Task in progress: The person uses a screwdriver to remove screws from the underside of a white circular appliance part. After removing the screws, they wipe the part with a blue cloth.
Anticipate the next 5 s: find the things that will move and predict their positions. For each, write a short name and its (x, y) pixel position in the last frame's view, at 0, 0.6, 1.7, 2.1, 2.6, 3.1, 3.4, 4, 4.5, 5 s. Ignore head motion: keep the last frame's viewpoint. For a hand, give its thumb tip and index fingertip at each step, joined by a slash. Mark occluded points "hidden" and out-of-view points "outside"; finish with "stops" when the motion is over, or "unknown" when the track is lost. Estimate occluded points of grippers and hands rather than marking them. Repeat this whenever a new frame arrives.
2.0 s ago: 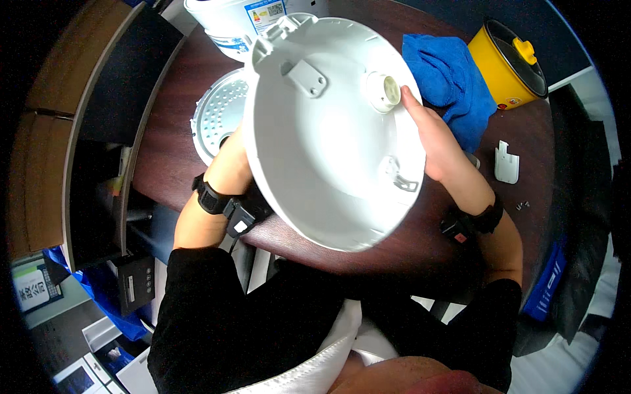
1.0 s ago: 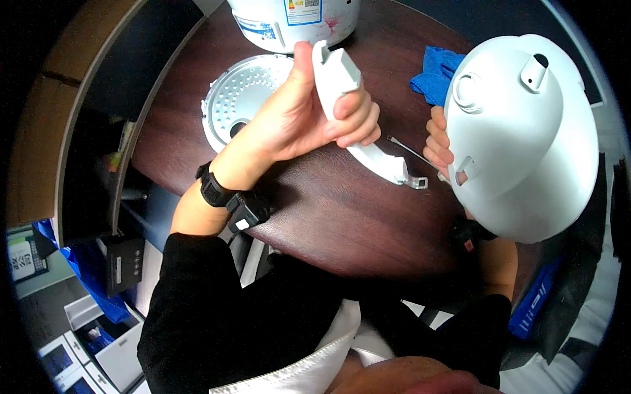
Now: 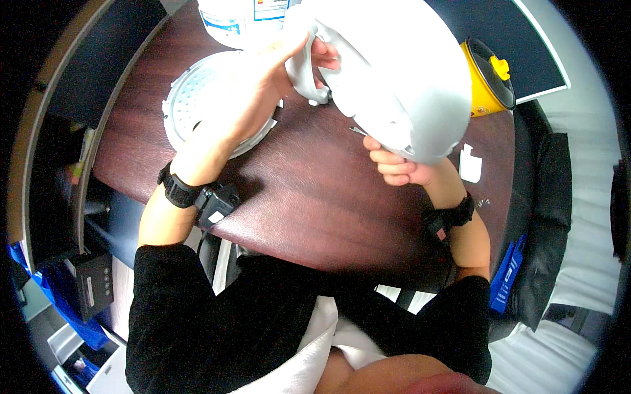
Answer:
white round rice cooker lid: (394, 74) (411, 68) (386, 93) (406, 117) stops
white curved plastic handle: (299, 64) (314, 77) (327, 83) (329, 84) (326, 80) (318, 72) (337, 54) (431, 73) (434, 72) (427, 79)
blue cloth: (436, 94) (436, 94) (436, 94) (436, 94) (444, 97) (466, 83) (472, 85) (525, 113) (514, 125) (511, 131)
left hand: (295, 31)/(325, 47) (313, 56)/(333, 73) (331, 62)/(335, 90) (327, 43)/(341, 80) (321, 32)/(345, 75) (315, 17)/(316, 80) outside/(324, 61) (453, 33)/(427, 79) (458, 39)/(425, 82) (451, 46)/(416, 91)
right hand: (394, 118)/(380, 146) (356, 136)/(379, 161) (393, 102)/(374, 119) (409, 107)/(425, 88) (444, 82)/(449, 75) (501, 78)/(492, 68) (494, 78)/(489, 64) (460, 88)/(470, 70) (462, 85)/(471, 58) (475, 79)/(463, 61)

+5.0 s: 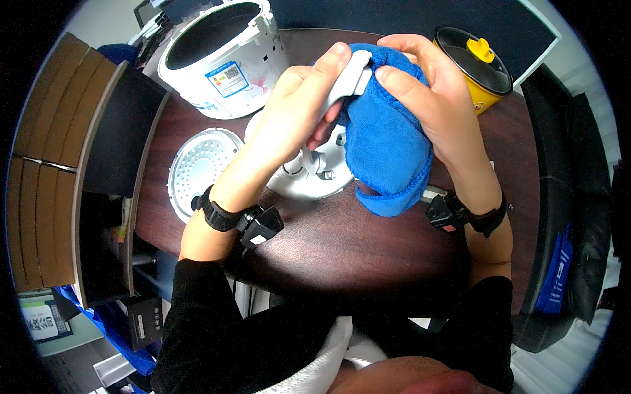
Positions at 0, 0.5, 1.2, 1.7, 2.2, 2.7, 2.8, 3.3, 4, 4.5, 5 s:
white curved plastic handle: (330, 101) (327, 103) (302, 101) (308, 124) (303, 142) (314, 119) (315, 116) (316, 121) (339, 112) (336, 113) (307, 114)
blue cloth: (387, 133) (385, 133) (374, 134) (387, 150) (397, 167) (390, 159) (392, 161) (395, 166) (396, 180) (375, 184) (346, 208)
left hand: (336, 46)/(329, 119) (329, 45)/(326, 121) (302, 32)/(300, 101) (335, 53)/(313, 125) (335, 61)/(297, 135) (331, 53)/(309, 128) (337, 62)/(308, 132) (343, 72)/(309, 131) (357, 80)/(328, 132) (352, 67)/(338, 130) (342, 57)/(325, 114)
right hand: (384, 67)/(372, 51) (380, 76)/(382, 59) (388, 76)/(390, 55) (379, 78)/(376, 64) (370, 93)/(346, 82) (372, 91)/(376, 82) (373, 96)/(380, 83) (391, 92)/(391, 90) (378, 99)/(376, 96) (378, 75)/(368, 78) (401, 192)/(384, 142)

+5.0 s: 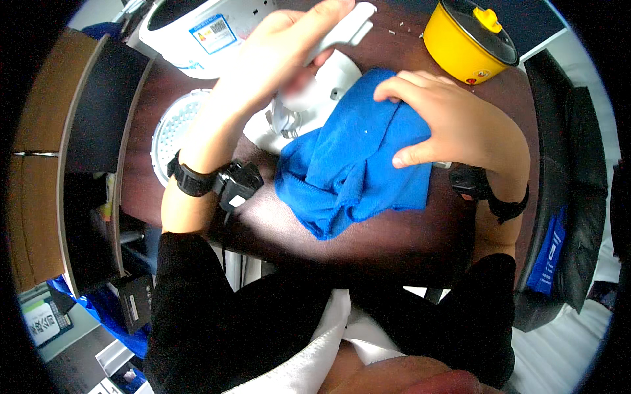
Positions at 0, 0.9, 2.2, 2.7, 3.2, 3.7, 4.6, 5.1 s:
white curved plastic handle: (306, 59) (279, 60) (332, 78) (282, 79) (282, 77) (227, 97) (295, 79) (274, 59)
blue cloth: (355, 158) (417, 101) (401, 39) (392, 58) (356, 70) (325, 80) (405, 39) (374, 38)
left hand: outside/(325, 61) outside/(314, 48) outside outside outside outside outside outside
right hand: (405, 150)/(387, 97) (496, 59)/(468, 45) unknown

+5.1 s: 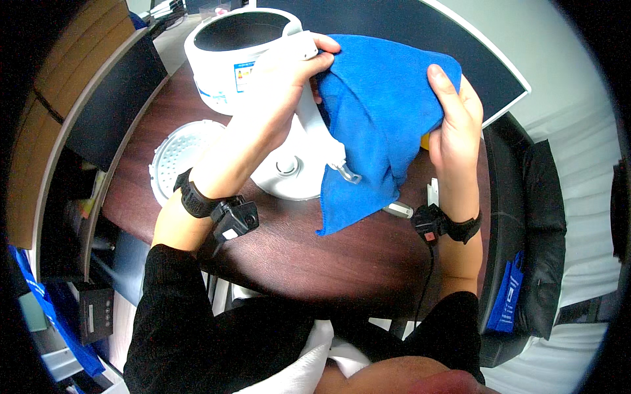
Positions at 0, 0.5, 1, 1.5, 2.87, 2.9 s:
white curved plastic handle: (312, 116) (314, 136) (339, 88) (347, 98) (343, 104) (342, 105)
blue cloth: (380, 118) (368, 138) (364, 146) (366, 149) stops
left hand: (329, 56)/(338, 51) (354, 80)/(359, 67) (338, 97)/(342, 75) (341, 106)/(347, 82) (343, 110)/(345, 97) (342, 110)/(344, 97)
right hand: (434, 69)/(425, 61) (359, 106)/(379, 59) (367, 121)/(373, 72) (367, 132)/(370, 82) (370, 136)/(375, 90) (370, 136)/(374, 91)

